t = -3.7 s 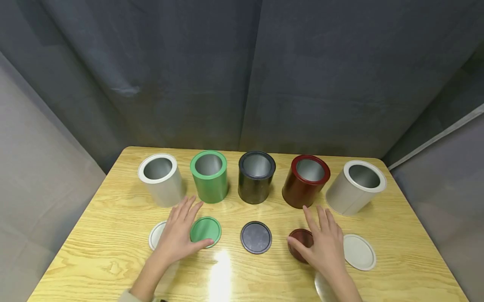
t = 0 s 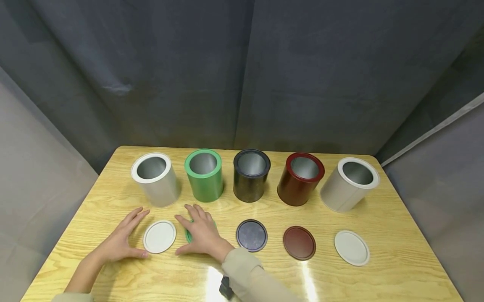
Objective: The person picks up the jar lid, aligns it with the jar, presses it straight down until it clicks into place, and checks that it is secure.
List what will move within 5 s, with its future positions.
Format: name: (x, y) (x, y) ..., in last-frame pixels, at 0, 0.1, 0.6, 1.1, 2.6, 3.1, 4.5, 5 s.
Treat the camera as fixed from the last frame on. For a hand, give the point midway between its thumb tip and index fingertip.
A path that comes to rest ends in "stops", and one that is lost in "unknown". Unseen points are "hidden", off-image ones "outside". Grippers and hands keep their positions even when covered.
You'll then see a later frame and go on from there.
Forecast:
white jar lid: (160, 237) (160, 237) (160, 237) (160, 237) (156, 233) (157, 230) (154, 216) (152, 209)
left hand: (160, 229) (160, 230) (160, 234) (162, 235) (160, 233) (159, 230) (152, 217) (149, 212)
right hand: (185, 231) (183, 231) (181, 234) (179, 233) (176, 229) (177, 225) (175, 214) (173, 208)

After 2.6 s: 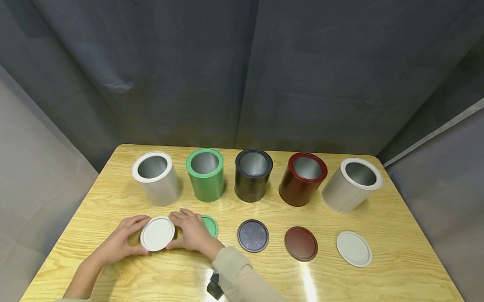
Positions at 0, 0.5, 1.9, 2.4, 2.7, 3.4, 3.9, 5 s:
white jar lid: (157, 233) (158, 230) (155, 216) (153, 210) (152, 205) (151, 191) (150, 182) (148, 165)
left hand: (161, 233) (160, 230) (152, 217) (150, 212) (150, 208) (149, 196) (148, 187) (148, 169)
right hand: (177, 229) (178, 225) (176, 213) (175, 208) (174, 204) (172, 190) (171, 181) (168, 164)

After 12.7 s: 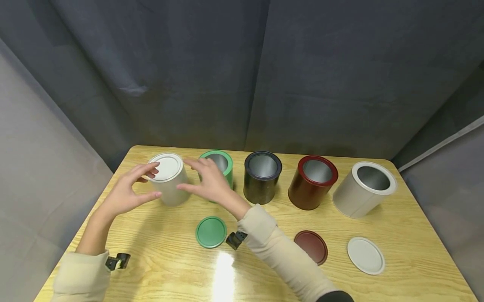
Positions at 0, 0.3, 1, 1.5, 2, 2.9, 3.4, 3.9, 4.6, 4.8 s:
left hand: (169, 178) (174, 184) (185, 200) (191, 207) (197, 214) (207, 222) (209, 223) (211, 228) stops
right hand: (189, 173) (195, 177) (209, 194) (218, 202) (225, 209) (233, 220) (232, 223) (231, 225) (227, 227) (227, 227)

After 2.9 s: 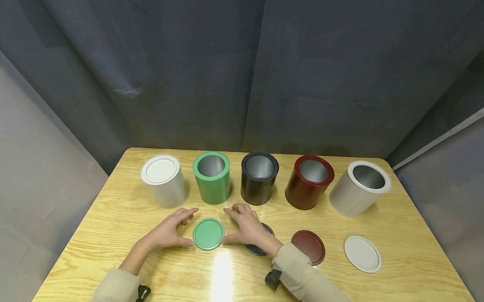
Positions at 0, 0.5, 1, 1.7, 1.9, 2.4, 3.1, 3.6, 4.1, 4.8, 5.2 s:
green jar lid: (209, 234) (209, 234) (209, 234) (210, 232) (210, 232) (209, 230) (210, 226) (210, 224) (209, 221) (208, 217) (208, 214)
left hand: (205, 224) (207, 224) (208, 229) (210, 228) (210, 228) (210, 226) (210, 223) (209, 221) (208, 218) (206, 214) (205, 212)
right hand: (231, 221) (229, 224) (228, 226) (225, 228) (225, 228) (225, 226) (226, 222) (227, 220) (227, 218) (226, 214) (226, 211)

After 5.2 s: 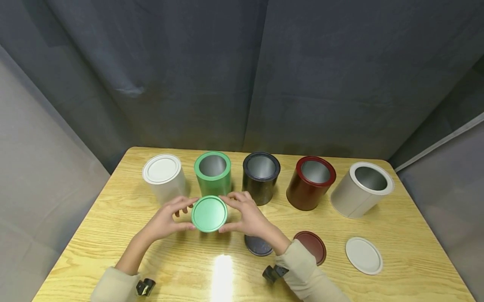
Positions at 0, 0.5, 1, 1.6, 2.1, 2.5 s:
green jar lid: (209, 214) (209, 209) (208, 203) (208, 193) (209, 183) (209, 175)
left hand: (206, 212) (203, 208) (202, 203) (203, 196) (205, 184) (206, 177)
right hand: (227, 211) (226, 207) (226, 202) (226, 193) (227, 182) (228, 176)

